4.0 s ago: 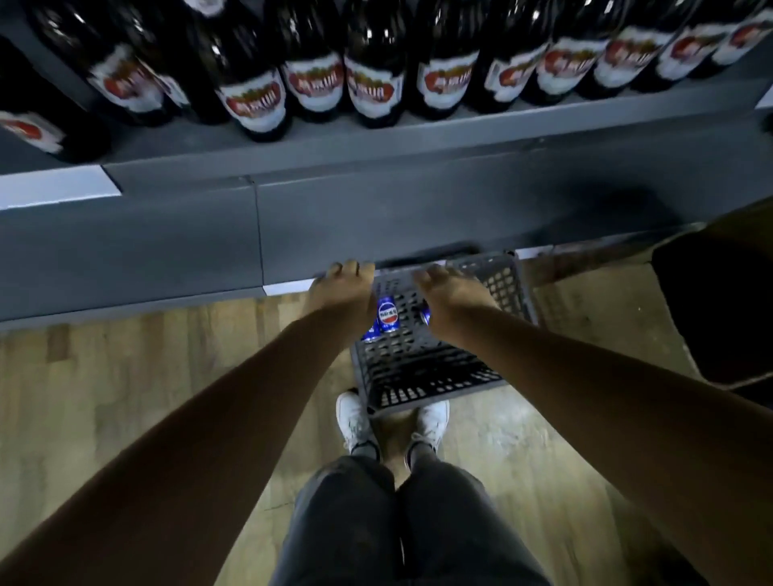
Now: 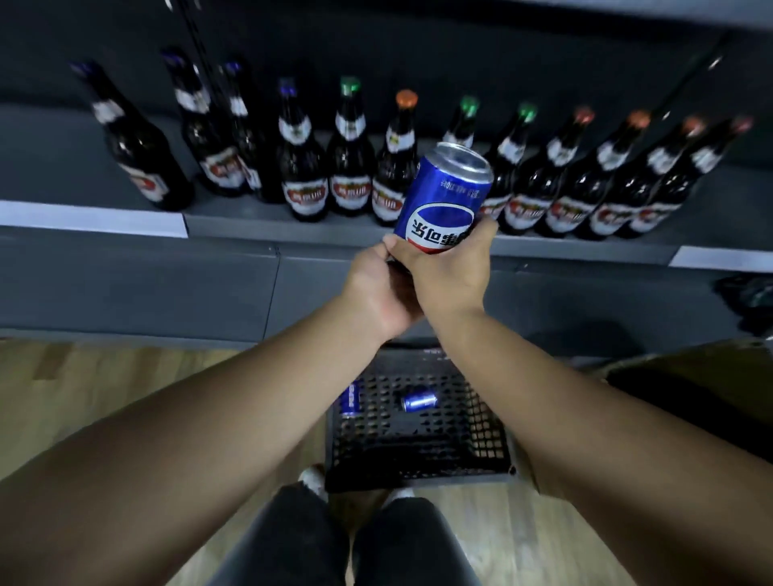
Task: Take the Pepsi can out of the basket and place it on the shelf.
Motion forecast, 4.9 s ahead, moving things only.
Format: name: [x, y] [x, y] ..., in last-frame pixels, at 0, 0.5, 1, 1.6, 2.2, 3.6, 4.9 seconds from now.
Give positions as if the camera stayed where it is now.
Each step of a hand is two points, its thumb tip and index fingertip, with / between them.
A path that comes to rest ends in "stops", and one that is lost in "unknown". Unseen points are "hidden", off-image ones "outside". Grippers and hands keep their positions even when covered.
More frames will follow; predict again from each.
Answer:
blue Pepsi can: hidden hidden [446, 82] [417, 41] [435, 44] outside outside

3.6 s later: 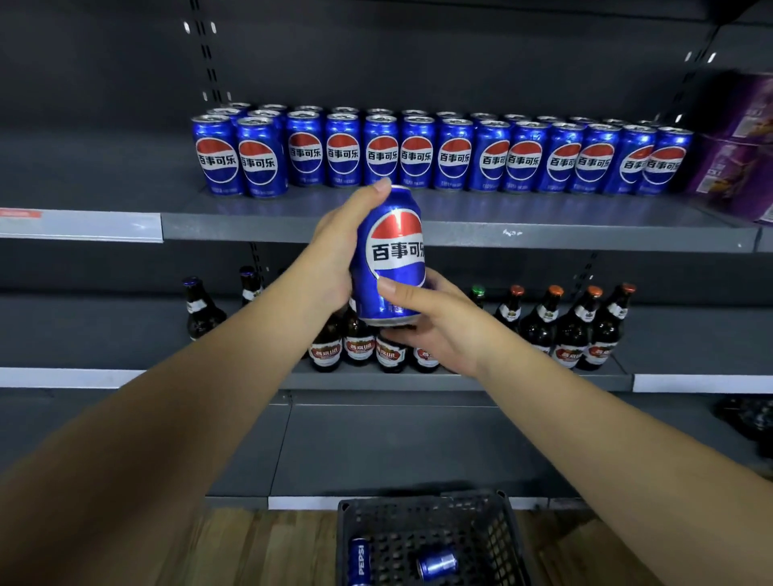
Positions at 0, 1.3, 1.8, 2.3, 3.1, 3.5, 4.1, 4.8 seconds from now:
blue Pepsi can: [390, 255] [370, 192] [311, 147] [307, 156] stops
left hand: [394, 188]/[399, 206] [313, 210]/[323, 211] [287, 190]/[288, 199] [285, 190]/[275, 198] [283, 197]/[285, 204] [284, 205]/[286, 208] [298, 211]/[303, 214] [391, 392]/[392, 400]
right hand: [372, 293]/[368, 274] [335, 222]/[376, 197] [288, 175]/[326, 157] [296, 190]/[314, 169] [291, 186]/[328, 168] [297, 185]/[320, 175] [324, 202]/[332, 195] [421, 394]/[426, 397]

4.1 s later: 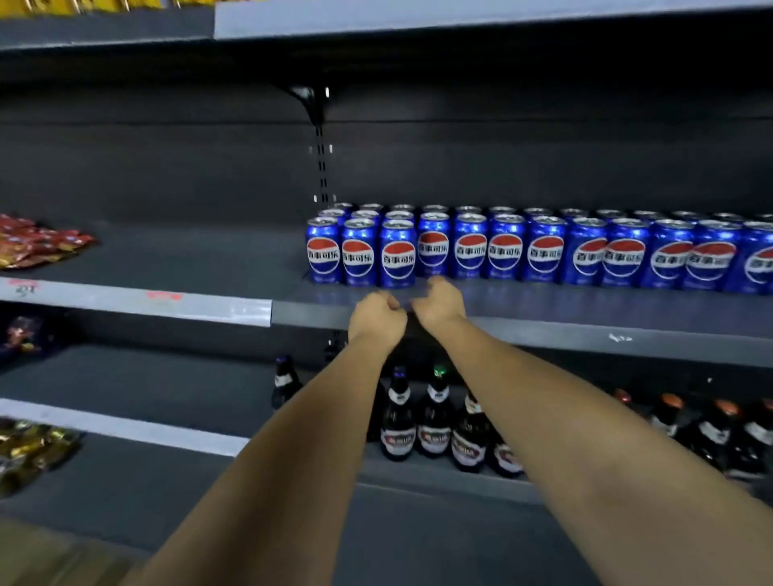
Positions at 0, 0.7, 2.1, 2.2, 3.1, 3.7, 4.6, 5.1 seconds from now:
left hand: [394, 309]/[397, 311] [482, 515]/[486, 530] outside outside outside outside outside outside
right hand: [417, 299]/[424, 291] [516, 523]/[522, 526] outside outside outside outside outside outside

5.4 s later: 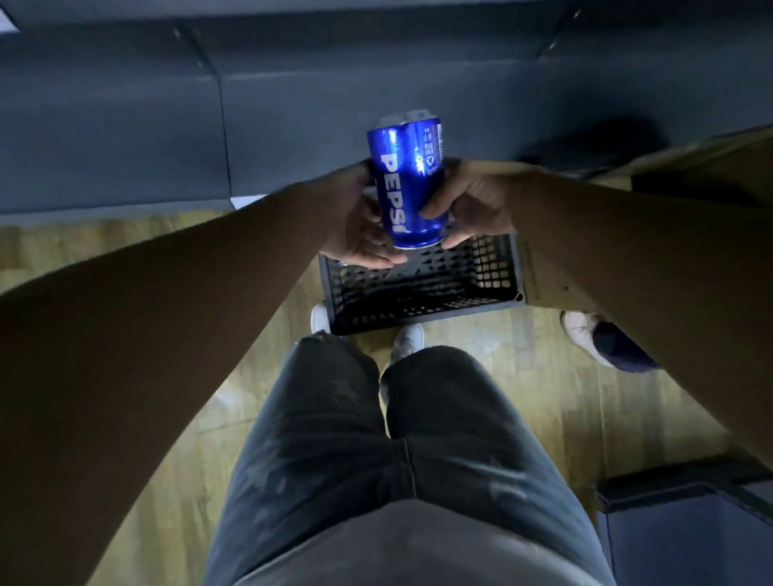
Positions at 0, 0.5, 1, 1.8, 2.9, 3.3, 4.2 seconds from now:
blue Pepsi can: [409, 181] [464, 66] outside outside outside outside hidden
left hand: [399, 170]/[410, 218] [430, 12]/[465, 157] outside unknown
right hand: [423, 227]/[391, 199] [565, 96]/[473, 92] unknown

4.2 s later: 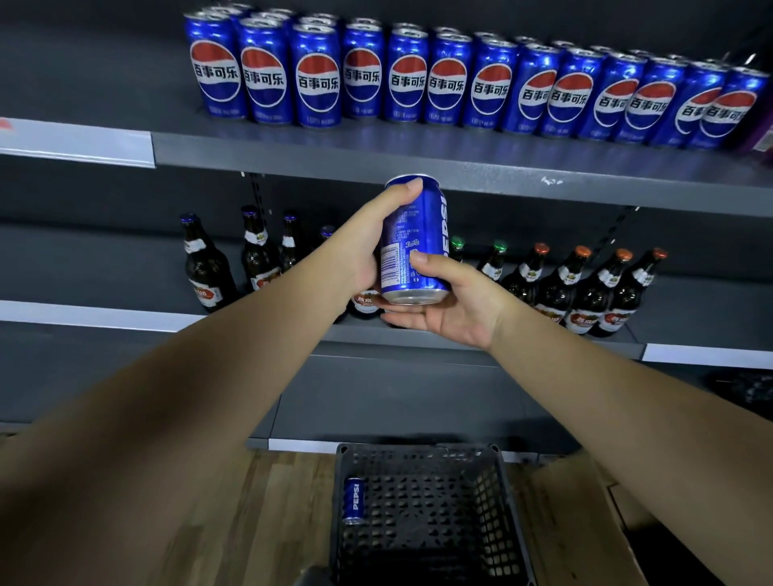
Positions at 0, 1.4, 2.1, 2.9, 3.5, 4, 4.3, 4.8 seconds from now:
blue Pepsi can: [414, 239] [407, 236] [410, 225] [402, 251] [380, 84] [383, 95] [378, 88] [379, 88]
left hand: [423, 192]/[433, 216] [413, 181]/[428, 204] [420, 167]/[405, 183] [353, 168]/[392, 197] [313, 115]/[325, 103] [327, 112]/[343, 113] [324, 116]/[343, 126] [324, 117]/[344, 120]
right hand: [402, 262]/[381, 264] [386, 263]/[386, 258] [389, 255]/[421, 229] [387, 308]/[404, 272] [337, 128]/[383, 88] [342, 134]/[382, 106] [349, 126]/[383, 103] [355, 120]/[400, 93]

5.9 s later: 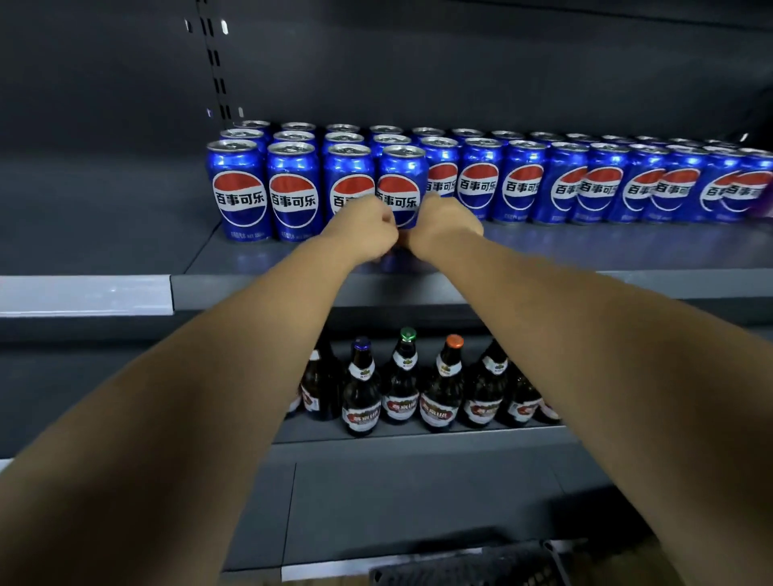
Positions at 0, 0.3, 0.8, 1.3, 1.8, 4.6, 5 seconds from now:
left hand: [380, 235]/[393, 247] [424, 263]/[428, 276] [489, 416]/[505, 436] [479, 534]/[469, 539] outside outside outside
right hand: [403, 231]/[428, 206] [452, 260]/[458, 228] [501, 423]/[498, 412] [491, 537]/[481, 517] outside outside outside

